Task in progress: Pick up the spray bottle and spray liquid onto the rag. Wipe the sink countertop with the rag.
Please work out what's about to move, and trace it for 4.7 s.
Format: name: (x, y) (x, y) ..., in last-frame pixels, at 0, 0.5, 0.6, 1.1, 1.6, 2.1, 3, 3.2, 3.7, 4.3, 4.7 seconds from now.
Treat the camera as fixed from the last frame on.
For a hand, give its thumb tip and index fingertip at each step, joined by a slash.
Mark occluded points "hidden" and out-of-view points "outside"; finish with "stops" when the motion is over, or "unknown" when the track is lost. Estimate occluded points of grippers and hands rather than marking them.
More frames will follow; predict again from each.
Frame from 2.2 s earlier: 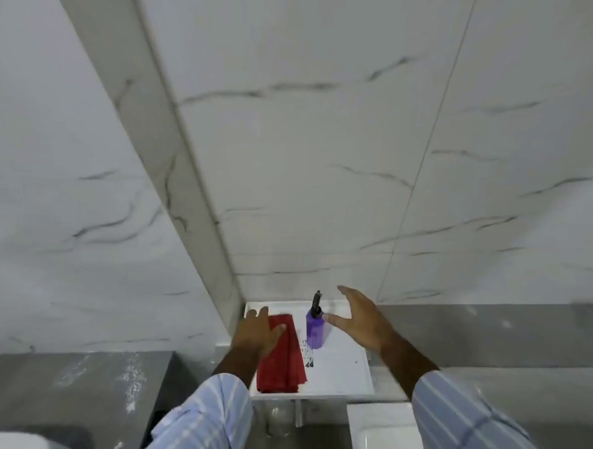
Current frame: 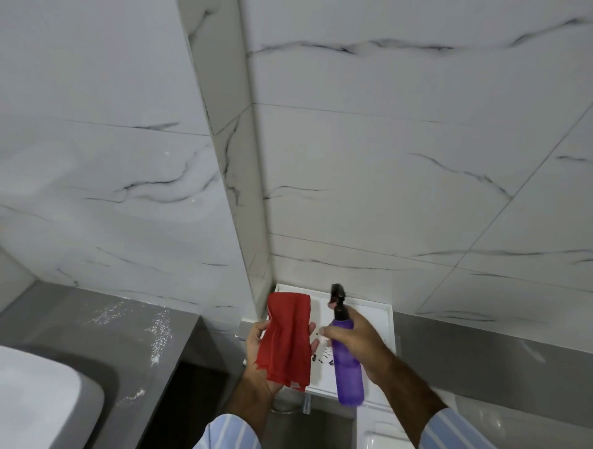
red folded rag: hidden hidden hidden (234, 397) (84, 329) (83, 340) (96, 318) (152, 332) (131, 327) (135, 364) (124, 416)
purple spray bottle: (346, 356) (332, 313) (334, 312) (325, 318) hidden hidden hidden hidden hidden hidden hidden
right hand: (319, 335)/(324, 317) (317, 317)/(325, 299) (315, 318)/(338, 288) (243, 344)/(236, 356) (114, 321)/(113, 314) (96, 347)/(90, 342) (92, 321)/(90, 305) (140, 336)/(141, 315) (126, 332)/(125, 312) (125, 377)/(119, 354) (100, 430)/(110, 400)

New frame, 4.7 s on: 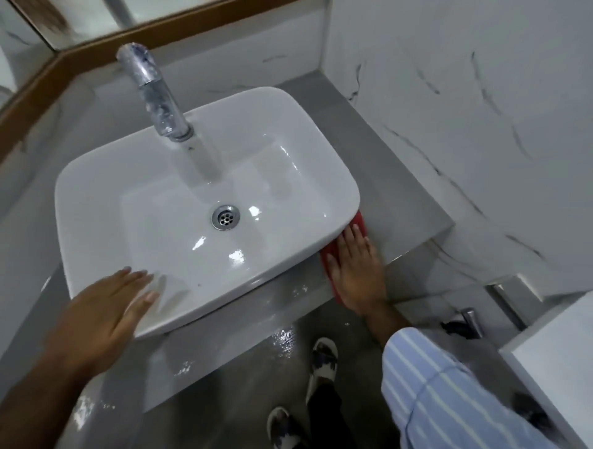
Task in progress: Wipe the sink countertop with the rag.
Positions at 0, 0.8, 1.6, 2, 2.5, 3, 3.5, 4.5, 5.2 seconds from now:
red folded rag: (343, 255) (326, 268) (199, 344) (145, 362) (103, 326) (96, 338) (49, 410) (156, 380) (59, 412)
left hand: (151, 292)/(154, 277) (141, 287)/(136, 268) (95, 296)/(105, 254) outside outside outside outside outside outside
right hand: (331, 253)/(341, 232) (318, 277)/(333, 249) (205, 353)/(212, 318) (145, 377)/(158, 337) (82, 327)/(100, 292) (79, 341)/(88, 304) (33, 438)/(37, 392) (146, 394)/(166, 352) (42, 443)/(27, 410)

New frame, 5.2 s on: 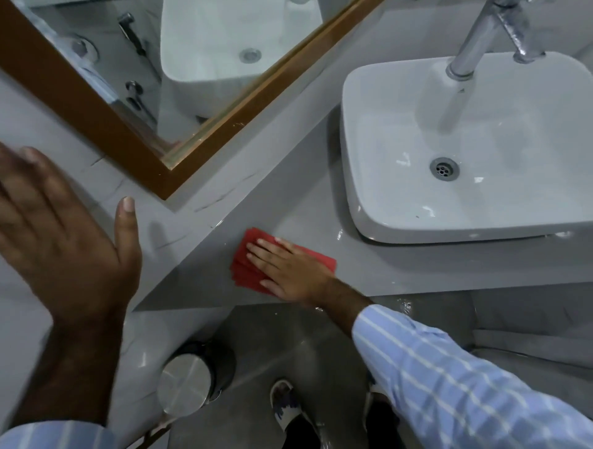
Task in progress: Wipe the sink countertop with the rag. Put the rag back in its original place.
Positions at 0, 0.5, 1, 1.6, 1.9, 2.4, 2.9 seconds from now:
red folded rag: (276, 265) (373, 271) (337, 284) (355, 300) (476, 321) outside outside
left hand: (123, 224)/(74, 193) (147, 215)/(83, 197) (312, 269)/(289, 248) (326, 289)/(319, 289) (443, 296)/(439, 284) outside outside
right hand: (264, 280)/(254, 252) (355, 276)/(358, 246) (371, 290)/(381, 288) (394, 306)/(397, 314) (535, 345)/(532, 334) outside outside

